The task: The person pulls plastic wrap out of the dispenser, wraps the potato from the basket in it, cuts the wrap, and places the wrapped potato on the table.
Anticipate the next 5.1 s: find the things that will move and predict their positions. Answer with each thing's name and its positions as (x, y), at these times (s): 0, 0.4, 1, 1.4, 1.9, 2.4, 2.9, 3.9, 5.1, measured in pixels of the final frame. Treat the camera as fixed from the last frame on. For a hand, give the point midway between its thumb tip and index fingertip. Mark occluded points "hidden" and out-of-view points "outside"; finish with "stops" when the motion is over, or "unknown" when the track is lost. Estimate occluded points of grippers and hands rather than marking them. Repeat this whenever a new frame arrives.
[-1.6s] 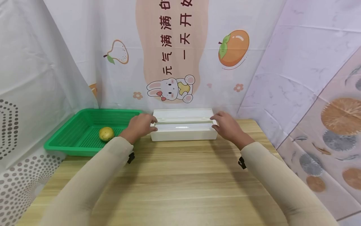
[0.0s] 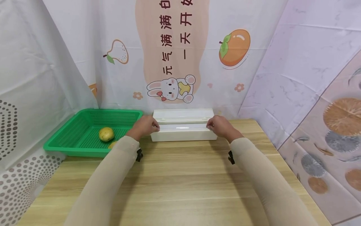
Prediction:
clear plastic wrap sheet: (183, 128) (183, 127) (185, 127) (185, 125) (184, 125) (184, 124) (184, 123) (183, 122) (184, 119)
left hand: (157, 131) (157, 129) (162, 129) (162, 126) (158, 126) (156, 122) (155, 121) (151, 117) (148, 108)
right hand: (207, 128) (207, 126) (207, 121) (206, 120) (207, 122) (209, 123) (208, 121) (211, 118) (215, 109)

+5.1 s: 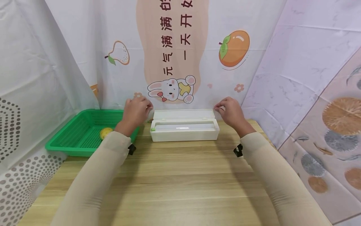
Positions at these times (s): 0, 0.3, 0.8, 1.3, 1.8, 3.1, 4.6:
clear plastic wrap sheet: (184, 119) (184, 117) (184, 115) (185, 113) (185, 112) (186, 114) (188, 142)
left hand: (149, 108) (149, 107) (147, 104) (147, 101) (145, 98) (138, 104) (132, 158)
right hand: (215, 109) (216, 107) (218, 104) (221, 100) (225, 99) (234, 104) (248, 154)

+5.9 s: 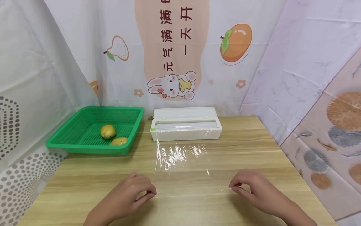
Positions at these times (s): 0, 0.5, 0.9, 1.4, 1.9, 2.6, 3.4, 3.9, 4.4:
left hand: (152, 200) (154, 200) (154, 205) (155, 208) (156, 182) (151, 140) (151, 137) (151, 137) (155, 139)
right hand: (231, 191) (227, 193) (226, 195) (224, 193) (225, 180) (222, 137) (219, 134) (218, 137) (214, 151)

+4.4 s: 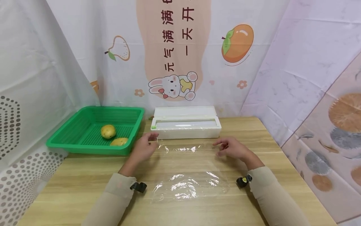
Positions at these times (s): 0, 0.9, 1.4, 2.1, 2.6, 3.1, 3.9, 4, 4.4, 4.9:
yellow potato: (108, 132) (108, 132) (108, 132) (108, 132) (109, 131) (113, 130) (114, 123) (115, 121) (116, 113) (117, 108)
left hand: (156, 139) (120, 105) (104, 98) unknown

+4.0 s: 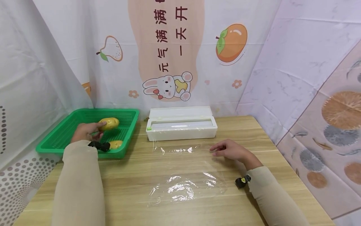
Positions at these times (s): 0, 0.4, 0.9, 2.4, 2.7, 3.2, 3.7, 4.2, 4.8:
yellow potato: (108, 124) (109, 115) (109, 110) (150, 125) (163, 132) (176, 145) (187, 162) (189, 172) (189, 174)
left hand: (100, 124) (101, 116) (100, 111) (142, 126) (155, 134) (171, 147) (180, 164) (182, 174) (181, 177)

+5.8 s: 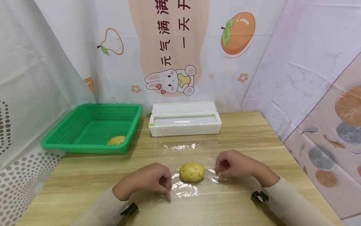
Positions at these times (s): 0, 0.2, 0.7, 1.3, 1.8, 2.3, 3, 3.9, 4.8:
clear plastic wrap sheet: (188, 164) (188, 164) (188, 164) (189, 160) (188, 157) stops
yellow potato: (192, 171) (192, 171) (192, 171) (192, 171) (191, 170) (191, 168) (190, 164) stops
left hand: (166, 196) (162, 202) (158, 201) (158, 188) (158, 178) (160, 170) (163, 169) (165, 171) (183, 166)
right hand: (219, 177) (222, 189) (224, 195) (223, 183) (223, 174) (219, 169) (216, 167) (217, 167) (202, 167)

